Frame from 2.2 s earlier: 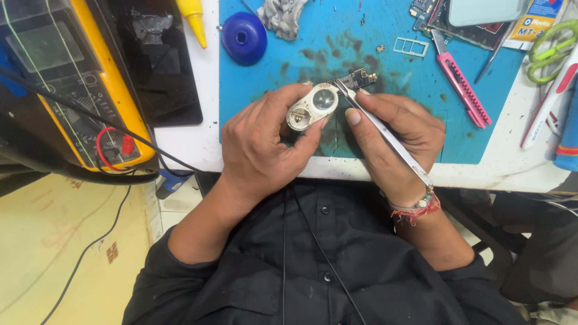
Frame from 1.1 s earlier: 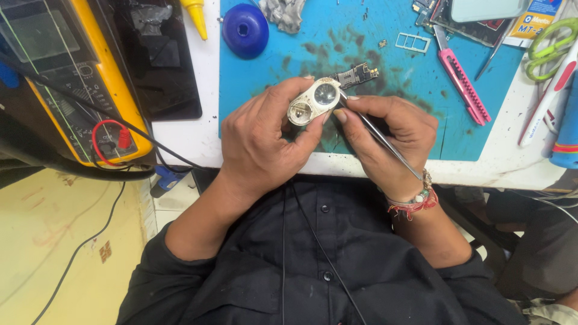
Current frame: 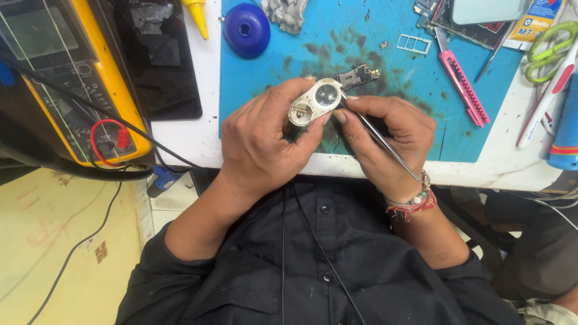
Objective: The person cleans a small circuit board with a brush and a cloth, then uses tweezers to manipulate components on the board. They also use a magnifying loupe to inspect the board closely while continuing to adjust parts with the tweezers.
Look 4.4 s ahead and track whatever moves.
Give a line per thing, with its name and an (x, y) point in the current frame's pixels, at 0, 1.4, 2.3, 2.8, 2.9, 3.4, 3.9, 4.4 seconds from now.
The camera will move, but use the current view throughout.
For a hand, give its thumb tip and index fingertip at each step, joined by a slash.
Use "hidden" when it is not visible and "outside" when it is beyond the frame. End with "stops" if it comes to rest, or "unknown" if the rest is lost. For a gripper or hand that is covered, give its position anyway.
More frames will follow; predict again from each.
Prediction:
metal tweezers: (380, 137) (386, 122) (389, 136) (388, 138) (388, 138) (387, 139) (387, 139) (388, 131)
left hand: (323, 114)/(310, 84) (324, 120)/(316, 89) (330, 120)/(321, 79) (334, 122)/(321, 78) stops
right hand: (339, 113)/(351, 100) (362, 105)/(373, 87) (364, 113)/(375, 108) (362, 112)/(372, 113) (362, 112)/(372, 113) (361, 113)/(371, 113) (361, 114)/(371, 114) (375, 109)/(379, 104)

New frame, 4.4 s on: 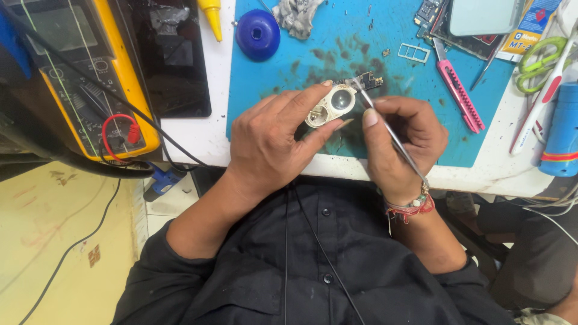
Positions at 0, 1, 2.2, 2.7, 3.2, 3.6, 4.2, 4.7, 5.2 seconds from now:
white magnifying loupe: (331, 106) (297, 101) (325, 104) stops
metal tweezers: (390, 132) (375, 106) (388, 133) (389, 140) stops
small dark circuit board: (352, 86) (350, 80) (326, 80) stops
left hand: (339, 123)/(325, 81) (313, 118)/(289, 84) (333, 116)/(327, 85) stops
right hand: (378, 111)/(382, 107) (338, 111)/(362, 87) (364, 116)/(370, 104) (361, 119)/(370, 113) stops

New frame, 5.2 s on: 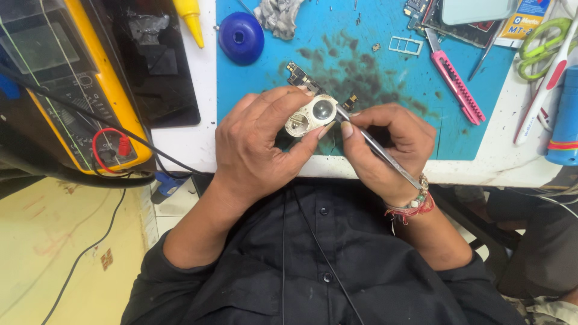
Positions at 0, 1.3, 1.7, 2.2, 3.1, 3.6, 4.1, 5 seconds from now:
white magnifying loupe: (312, 116) (316, 110) (315, 110) (316, 109) (315, 111) (316, 111) (317, 111) (296, 108)
metal tweezers: (377, 147) (379, 143) (379, 144) (378, 143) (379, 144) (381, 143) (381, 144) (387, 135)
left hand: (322, 127)/(311, 96) (326, 126)/(310, 93) (326, 126)/(310, 93) (326, 127)/(310, 93) (327, 127)/(311, 94) (326, 127)/(310, 93) (326, 128)/(310, 93) (309, 121)/(286, 90)
right hand: (347, 123)/(357, 119) (352, 119)/(360, 116) (353, 118)/(360, 116) (352, 118)/(361, 117) (353, 119)/(360, 116) (356, 118)/(365, 115) (356, 119)/(365, 118) (368, 115)/(377, 107)

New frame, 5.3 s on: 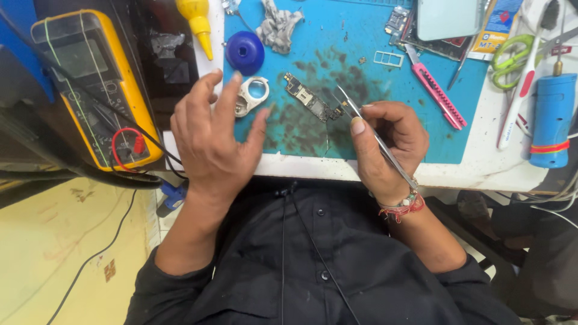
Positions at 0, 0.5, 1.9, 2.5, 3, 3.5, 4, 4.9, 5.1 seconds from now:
metal tweezers: (377, 139) (372, 163) (357, 110) (375, 100) (363, 114) stops
small dark circuit board: (312, 101) (312, 101) (311, 104) (316, 85) (317, 84) (314, 82) stops
left hand: (267, 113)/(241, 84) (321, 155)/(312, 142) (323, 138)/(320, 102) (312, 106)/(307, 87) (312, 104)/(308, 86) (308, 103)/(307, 86) (304, 102)/(304, 86) stops
right hand: (358, 121)/(368, 112) (347, 151)/(353, 145) (337, 102)/(342, 83) (360, 89)/(377, 60) (339, 103)/(345, 86) (340, 106)/(346, 93) (338, 106)/(344, 99) (339, 101)/(346, 93) (340, 101)/(346, 94)

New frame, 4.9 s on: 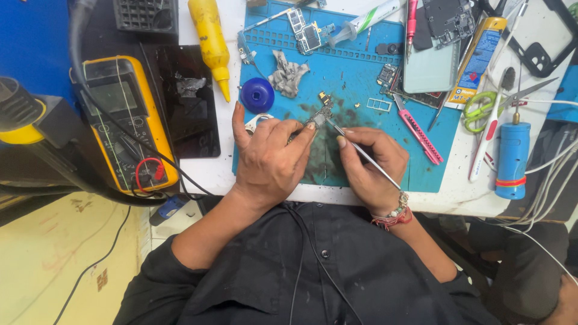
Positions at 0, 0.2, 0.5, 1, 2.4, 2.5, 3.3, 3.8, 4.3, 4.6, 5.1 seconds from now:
metal tweezers: (363, 154) (363, 154) (361, 155) (360, 153) (357, 151) (355, 153) (361, 150) (359, 156) (378, 159) (454, 159) (451, 144)
pink utility knife: (419, 133) (419, 133) (419, 133) (419, 133) (419, 133) (419, 133) (419, 133) (419, 133) (419, 133) (419, 133) (407, 135)
right hand: (341, 141)/(347, 135) (342, 141)/(348, 136) (343, 141)/(350, 137) (340, 141)/(347, 136) (335, 142)/(341, 135) (336, 142)/(342, 134) (338, 142)/(344, 136) (342, 143)/(347, 138) (363, 141)/(366, 135) (438, 128)/(442, 134) (394, 122)/(404, 120)

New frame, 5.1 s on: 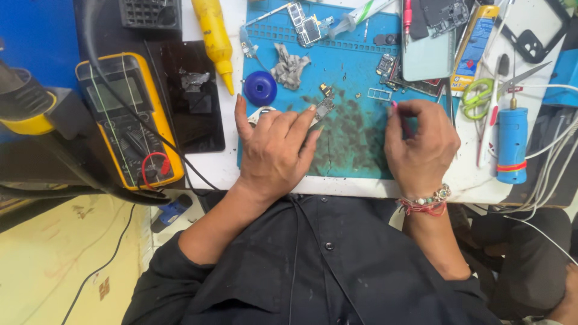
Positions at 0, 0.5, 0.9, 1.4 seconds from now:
pink utility knife: (404, 124) (388, 126) (374, 129) hidden
left hand: (316, 135)/(313, 109) (324, 154)/(325, 142) (313, 143)/(305, 141) (312, 134)/(303, 119)
right hand: (391, 110)/(400, 108) (352, 153)/(343, 142) (375, 134)/(372, 133) (338, 128)/(340, 116)

